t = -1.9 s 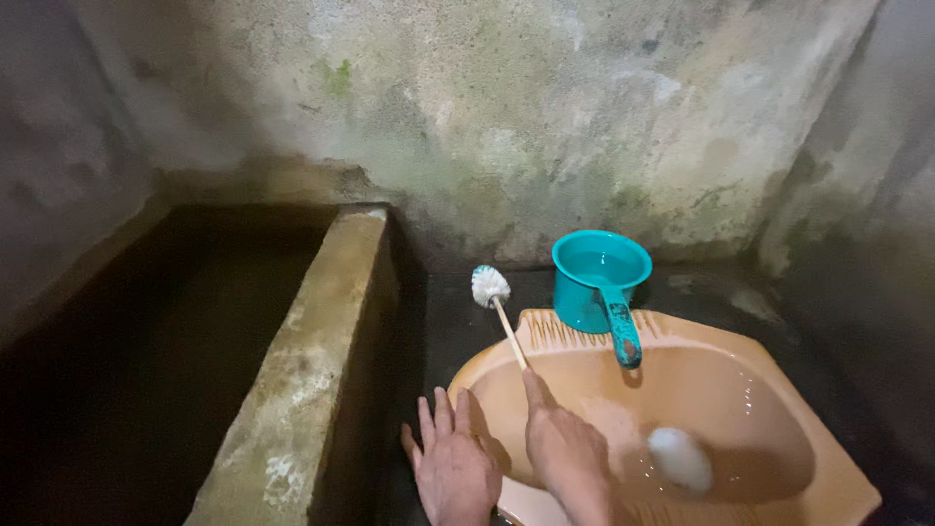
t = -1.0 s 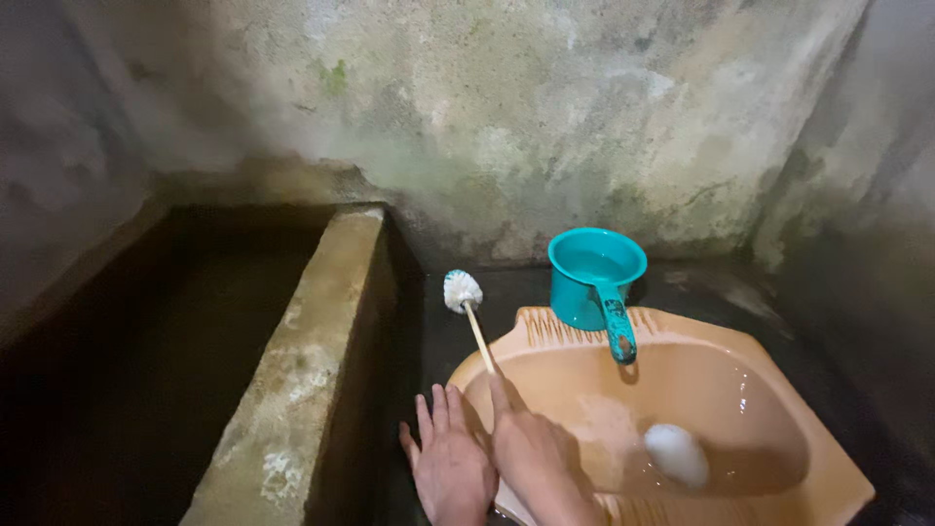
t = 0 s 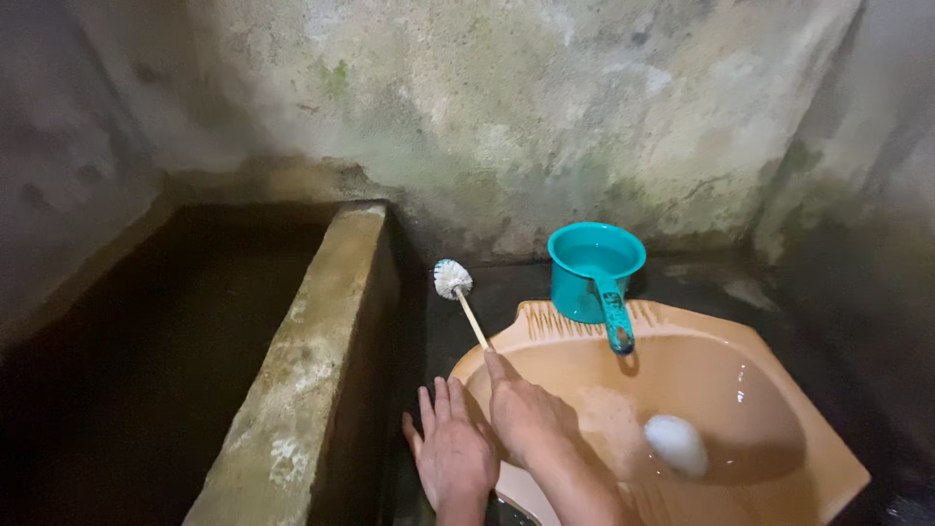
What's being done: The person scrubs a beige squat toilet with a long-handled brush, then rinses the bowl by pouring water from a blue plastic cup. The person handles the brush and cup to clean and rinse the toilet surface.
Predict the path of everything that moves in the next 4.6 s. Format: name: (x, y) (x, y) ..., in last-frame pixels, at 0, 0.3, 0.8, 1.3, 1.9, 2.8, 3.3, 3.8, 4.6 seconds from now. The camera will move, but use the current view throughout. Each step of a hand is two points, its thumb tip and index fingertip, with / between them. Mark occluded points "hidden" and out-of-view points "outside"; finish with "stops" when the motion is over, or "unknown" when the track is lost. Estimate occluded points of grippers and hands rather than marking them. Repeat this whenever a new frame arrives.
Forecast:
white toilet brush with long cream handle: (469, 313) (504, 354) (511, 308) (523, 347) (507, 324) (473, 324) (466, 329) (474, 352) (494, 328)
left hand: (474, 424)/(447, 380) (465, 423)/(443, 376) (477, 425)/(452, 379) (470, 418)/(448, 372) (470, 419)/(448, 378) (472, 412)/(446, 371) (473, 417)/(442, 376) (470, 409)/(441, 372) (470, 406)/(442, 370)
right hand: (502, 403)/(497, 349) (563, 462)/(541, 406) (550, 386)/(538, 349) (566, 449)/(560, 400) (548, 415)/(537, 367) (507, 418)/(507, 368) (502, 428)/(500, 376) (531, 460)/(517, 401) (541, 413)/(528, 373)

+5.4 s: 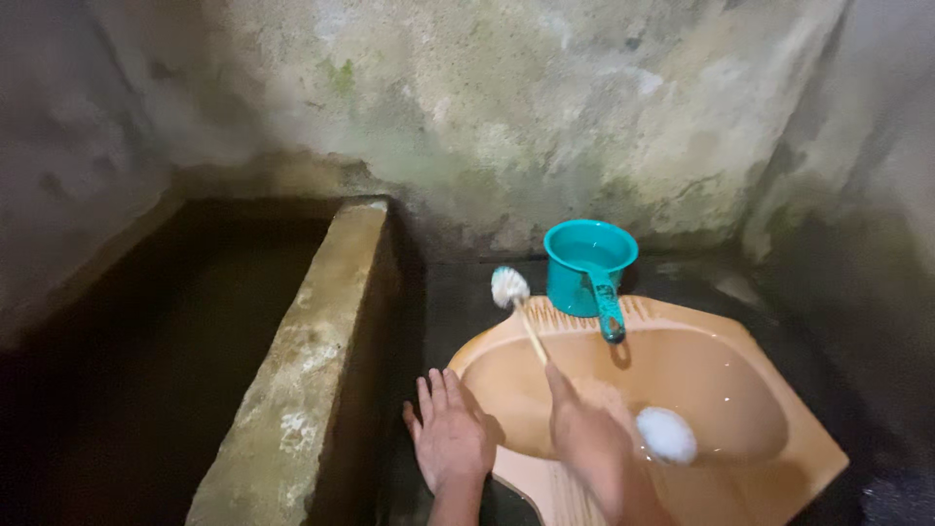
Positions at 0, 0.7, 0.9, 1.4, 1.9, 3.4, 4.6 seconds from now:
white toilet brush with long cream handle: (526, 321) (480, 305) (477, 323) (468, 325) (463, 349) (434, 302) (459, 355)
right hand: (568, 405)/(558, 369) (518, 383)/(507, 343) (510, 413)/(508, 367) (492, 418)/(498, 369) (510, 452)/(501, 398) (470, 372)/(460, 330) (519, 452)/(500, 400)

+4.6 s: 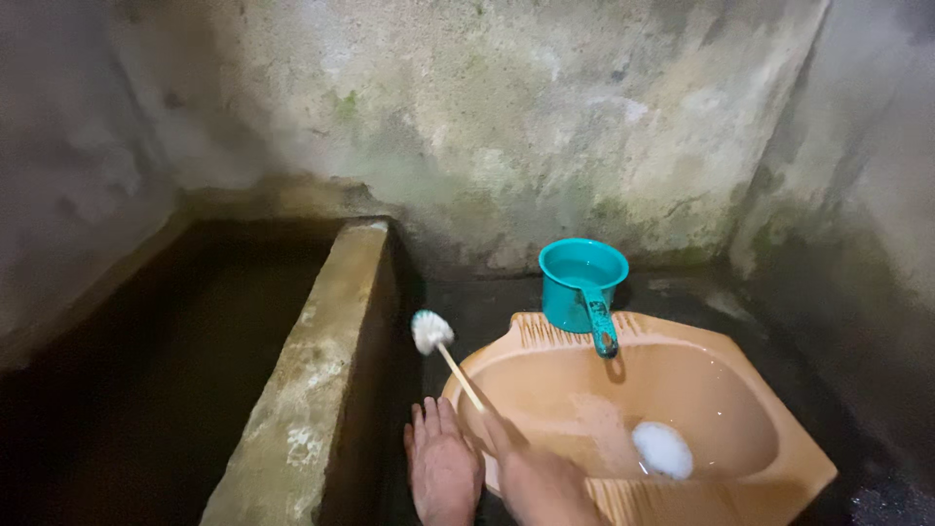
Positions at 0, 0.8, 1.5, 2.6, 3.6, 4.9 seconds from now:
white toilet brush with long cream handle: (454, 368) (456, 339) (462, 320) (516, 355) (538, 364) (465, 324)
left hand: (460, 431)/(437, 395) (460, 428)/(433, 396) (457, 430)/(432, 398) (457, 426)/(435, 397) (484, 446)/(469, 407) (476, 438)/(437, 398)
right hand: (513, 463)/(494, 412) (497, 425)/(488, 377) (506, 398)/(493, 358) (572, 451)/(554, 406) (582, 462)/(575, 418) (496, 394)/(489, 358)

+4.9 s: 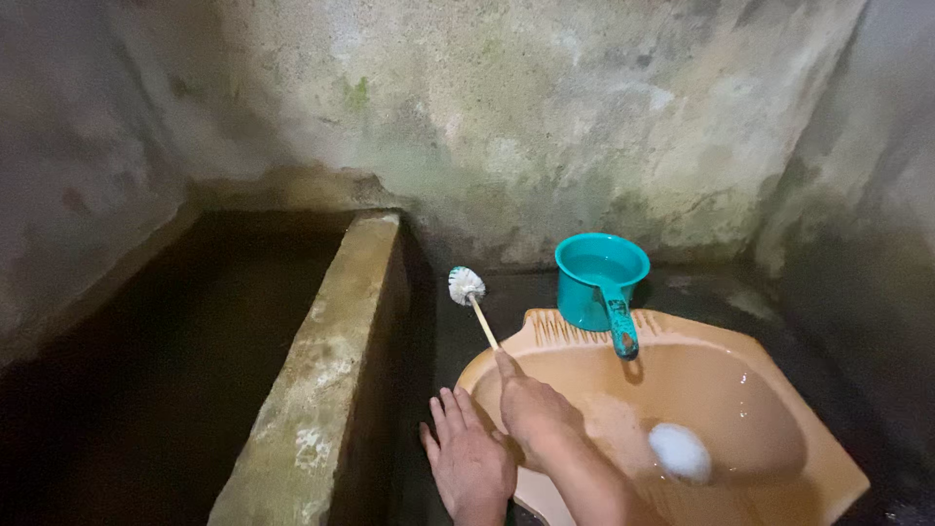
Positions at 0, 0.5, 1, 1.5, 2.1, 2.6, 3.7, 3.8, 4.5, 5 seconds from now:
white toilet brush with long cream handle: (482, 317) (498, 371) (475, 314) (484, 368) (484, 337) (499, 311) (545, 325) (547, 337) (544, 316) (535, 331)
left hand: (491, 434)/(452, 392) (485, 427)/(449, 386) (486, 427)/(449, 385) (484, 425)/(450, 383) (488, 420)/(453, 381) (487, 420)/(451, 380) (487, 420)/(454, 381) (487, 421)/(452, 381) (485, 419)/(451, 381) (482, 412)/(450, 376)
right hand: (513, 390)/(506, 353) (555, 490)/(540, 429) (511, 399)/(503, 349) (534, 475)/(524, 420) (522, 432)/(522, 386) (542, 386)/(531, 348) (586, 407)/(575, 365) (595, 426)/(582, 380) (581, 399)/(572, 358) (586, 423)/(573, 379)

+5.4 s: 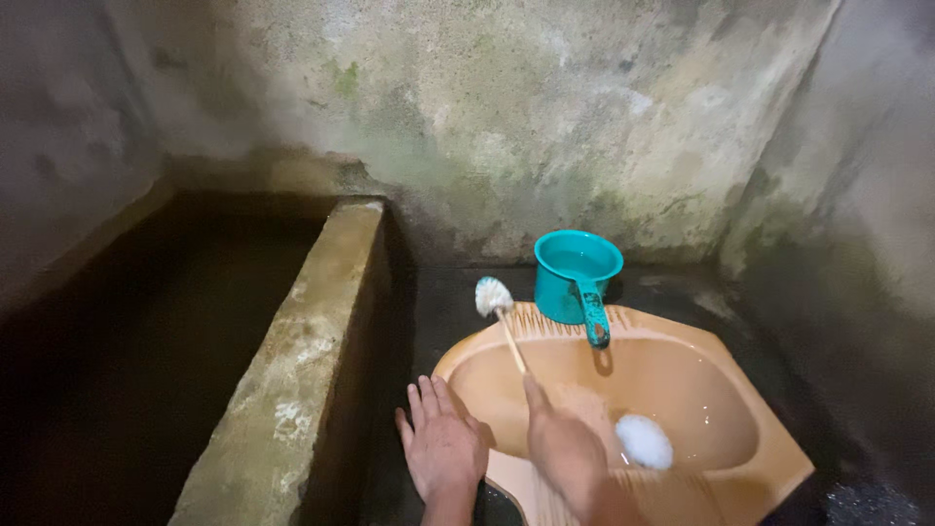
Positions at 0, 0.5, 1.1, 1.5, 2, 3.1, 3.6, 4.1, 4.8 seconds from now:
white toilet brush with long cream handle: (508, 333) (476, 318) (474, 352) (450, 305) (472, 362) (461, 336) (464, 341) (454, 319) (461, 356)
right hand: (548, 426)/(540, 380) (513, 398)/(505, 358) (533, 452)/(513, 403) (486, 383)/(478, 340) (528, 466)/(512, 417) (506, 431)/(499, 384) (503, 447)/(502, 398) (488, 397)/(484, 355) (514, 451)/(510, 407)

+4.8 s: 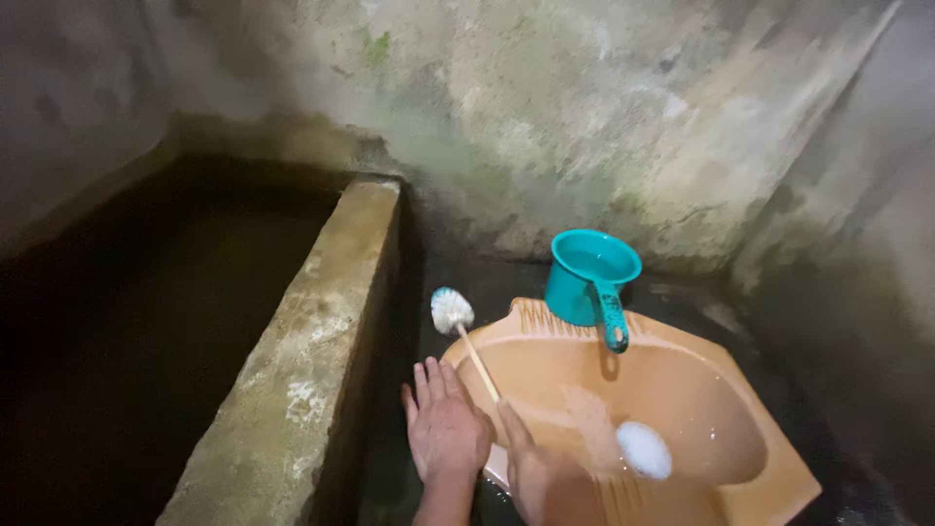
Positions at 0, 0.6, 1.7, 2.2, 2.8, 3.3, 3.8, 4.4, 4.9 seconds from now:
white toilet brush with long cream handle: (470, 348) (463, 332) (490, 358) (481, 300) (505, 320) (513, 337) (507, 301) (509, 341) (490, 309)
right hand: (517, 450)/(515, 405) (502, 434)/(499, 386) (541, 460)/(539, 414) (518, 373)/(512, 334) (541, 404)/(539, 363) (552, 432)/(547, 382) (541, 377)/(535, 337) (548, 442)/(544, 394) (527, 394)/(517, 350)

